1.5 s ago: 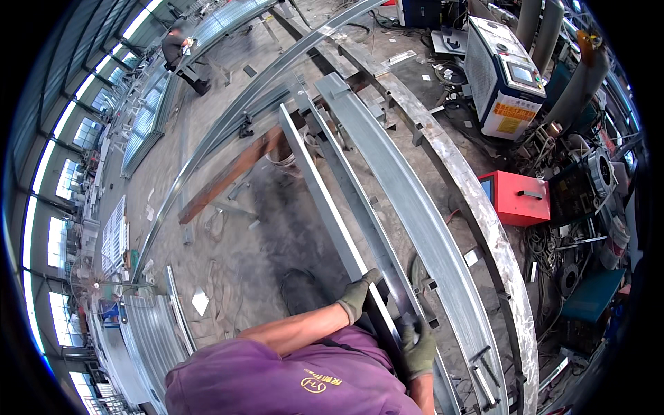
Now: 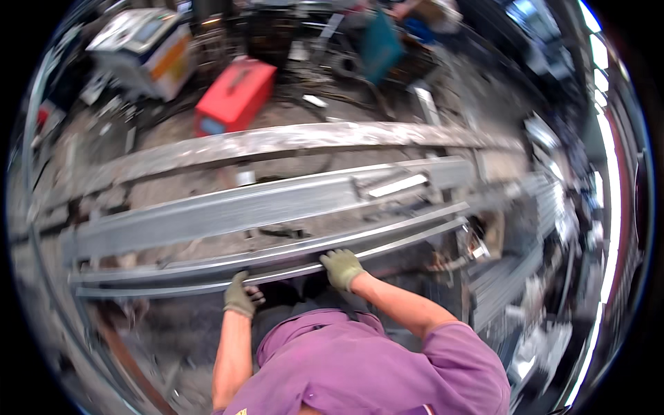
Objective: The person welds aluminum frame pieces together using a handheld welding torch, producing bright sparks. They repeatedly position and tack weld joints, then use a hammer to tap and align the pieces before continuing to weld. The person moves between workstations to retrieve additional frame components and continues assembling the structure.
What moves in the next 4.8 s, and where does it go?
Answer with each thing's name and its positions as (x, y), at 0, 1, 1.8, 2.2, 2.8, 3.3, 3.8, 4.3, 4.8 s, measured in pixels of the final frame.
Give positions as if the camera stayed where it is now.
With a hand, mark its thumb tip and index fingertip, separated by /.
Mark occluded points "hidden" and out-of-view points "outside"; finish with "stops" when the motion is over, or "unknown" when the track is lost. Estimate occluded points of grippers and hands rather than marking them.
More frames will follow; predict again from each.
long galvanized metal channel: (272, 270) (325, 242) (399, 234) (407, 232) (422, 226) (422, 224) (408, 233) (399, 229) (405, 230)
small metal end plate: hidden hidden hidden hidden hidden hidden (478, 239) (460, 223) (455, 223)
left hand: (243, 270)/(248, 282) (303, 234)/(296, 241) (416, 228)/(412, 211) (416, 232)/(414, 218) (414, 235)/(417, 221) (420, 237)/(421, 221) (425, 232)/(421, 219) stops
right hand: (331, 268)/(326, 261) (334, 253)/(332, 249) (404, 253)/(397, 248) (471, 239)/(467, 239) (438, 243)/(439, 245) (448, 243)/(451, 246) (481, 244)/(482, 243) (461, 229)/(464, 225) (456, 227)/(457, 223)

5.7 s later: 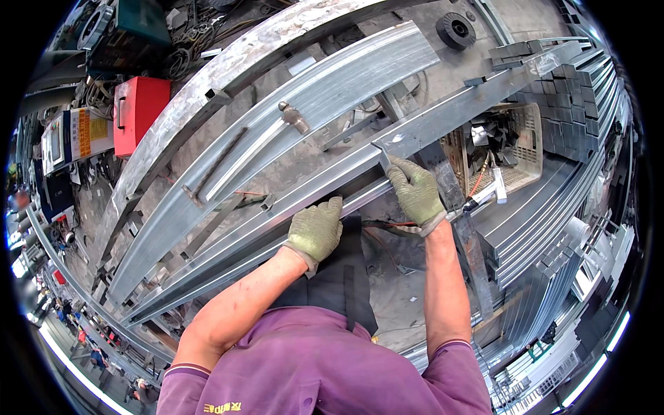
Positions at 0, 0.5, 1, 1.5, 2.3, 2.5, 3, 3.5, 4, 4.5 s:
long galvanized metal channel: (261, 237) (260, 229) (264, 232) (264, 227) (265, 222) (264, 220) (267, 222) (269, 215) (270, 215) (271, 210)
small metal end plate: (384, 158) (383, 159) (388, 164) (388, 167) (385, 172) (386, 171) (388, 174) (388, 177) (387, 178) (382, 176)
left hand: (338, 223)/(335, 201) (324, 197)/(320, 173) (330, 199)/(331, 173) (331, 204)/(332, 174) (326, 213)/(329, 175) (328, 212)/(332, 174) (339, 200)/(342, 164) (336, 204)/(343, 167) stops
right hand: (389, 168)/(389, 159) (390, 169)/(385, 150) (394, 172)/(390, 157) (394, 176)/(391, 162) (388, 180)/(389, 164) (387, 179)/(388, 162) (382, 178)/(387, 153) (385, 182)/(390, 158) (384, 185)/(390, 160) (379, 182)/(387, 159)

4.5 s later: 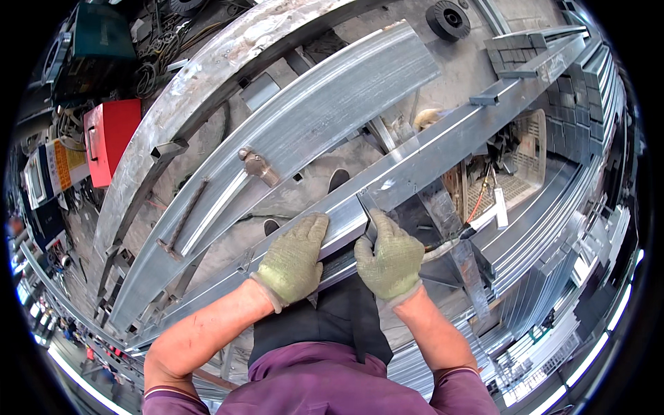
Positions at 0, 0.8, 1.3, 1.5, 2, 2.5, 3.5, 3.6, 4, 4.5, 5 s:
long galvanized metal channel: (249, 276) (248, 276) (252, 278) (252, 278) (255, 271) (254, 286) (260, 283) (260, 284) (260, 283) (247, 284) (250, 293)
small metal end plate: (370, 231) (373, 216) (373, 217) (374, 223) (373, 221) (376, 224) stops
left hand: (315, 263)/(322, 216) (317, 228)/(324, 207) (317, 232)/(324, 211) (316, 232)/(323, 209) (317, 231)/(330, 201) (335, 245)/(332, 208) (329, 272)/(329, 247) (329, 272)/(329, 246) (333, 272)/(331, 244) (323, 248)/(316, 216) (350, 263)/(343, 219)
right hand: (366, 238)/(376, 211) (367, 212)/(374, 186) (365, 214)/(376, 187) (365, 219)/(376, 190) (378, 215)/(378, 196) (383, 218)/(382, 199) (385, 221)/(385, 206) (384, 222)/(385, 207) stops

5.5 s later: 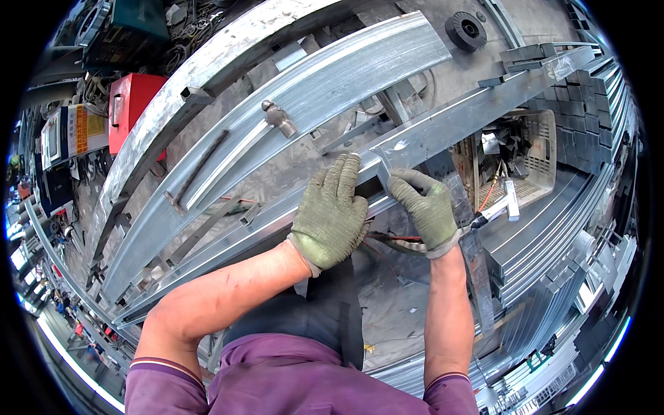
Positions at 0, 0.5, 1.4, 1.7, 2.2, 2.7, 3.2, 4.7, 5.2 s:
silver handheld welding torch: (510, 198) (510, 198) (510, 198) (510, 198) (498, 195) (514, 208) (501, 312) (420, 275) (417, 275)
left hand: (361, 223)/(354, 203) (367, 218)/(359, 200) (356, 211)/(383, 170) (352, 207)/(376, 168) (345, 208)/(370, 172) (353, 220)/(377, 176) (373, 207)/(395, 169) (373, 205)/(386, 176) (375, 202)/(387, 175)
right hand: (391, 185)/(390, 174) (407, 189)/(397, 176) (395, 201)/(391, 179) (449, 230)/(454, 220) (484, 207)/(485, 208) (492, 207)/(489, 210) (459, 317)/(477, 297) (382, 285)/(389, 274) (382, 288)/(390, 278)

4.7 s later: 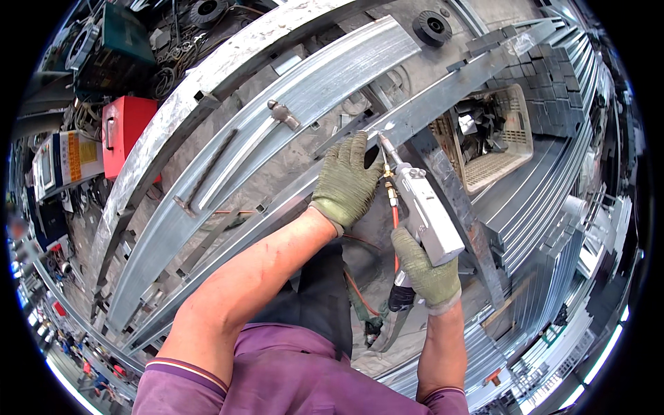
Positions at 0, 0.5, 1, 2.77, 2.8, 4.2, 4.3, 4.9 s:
silver handheld welding torch: (427, 213) (424, 212) (421, 210) (419, 212) (419, 212) (428, 215) (426, 214) (485, 253)
left hand: (373, 180)/(381, 153) (375, 176)/(382, 151) (378, 176)/(382, 151) (377, 174)/(383, 151) (377, 174)/(383, 151) (373, 177)/(385, 156) (366, 184)/(380, 159) (324, 225)/(324, 196)
right hand: (396, 236)/(400, 226) (397, 238)/(402, 229) (394, 237)/(400, 229) (393, 241)/(398, 232) (393, 241)/(398, 232) (403, 244)/(414, 216) (401, 244)/(412, 216) (449, 271)/(454, 258)

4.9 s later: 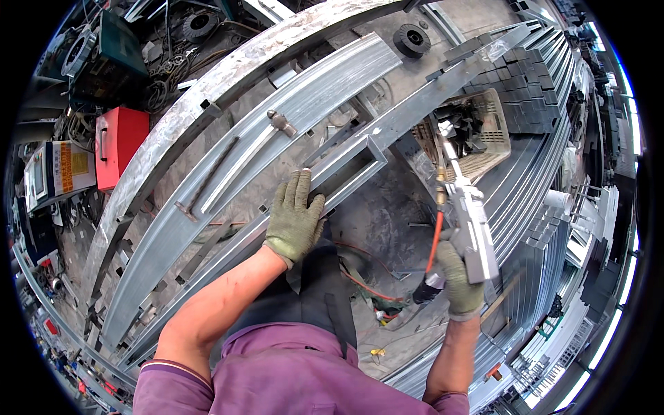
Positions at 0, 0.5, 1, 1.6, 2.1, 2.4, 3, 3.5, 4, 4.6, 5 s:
silver handheld welding torch: (471, 226) (471, 221) (476, 186) (463, 164) (458, 159) (456, 158) (456, 156) (457, 157) (459, 157) (462, 159) (464, 149)
left hand: (322, 223)/(321, 196) (320, 219)/(315, 199) (321, 225)/(313, 207) stops
right hand: (441, 249)/(445, 238) (453, 246)/(456, 238) (482, 214)/(473, 197) (472, 186)/(461, 172) (466, 177)/(462, 169) (471, 182)/(452, 164) (470, 175)/(460, 164) (471, 175)/(458, 163) (472, 175)/(460, 164) (476, 177)/(460, 164) (476, 170)/(467, 158)

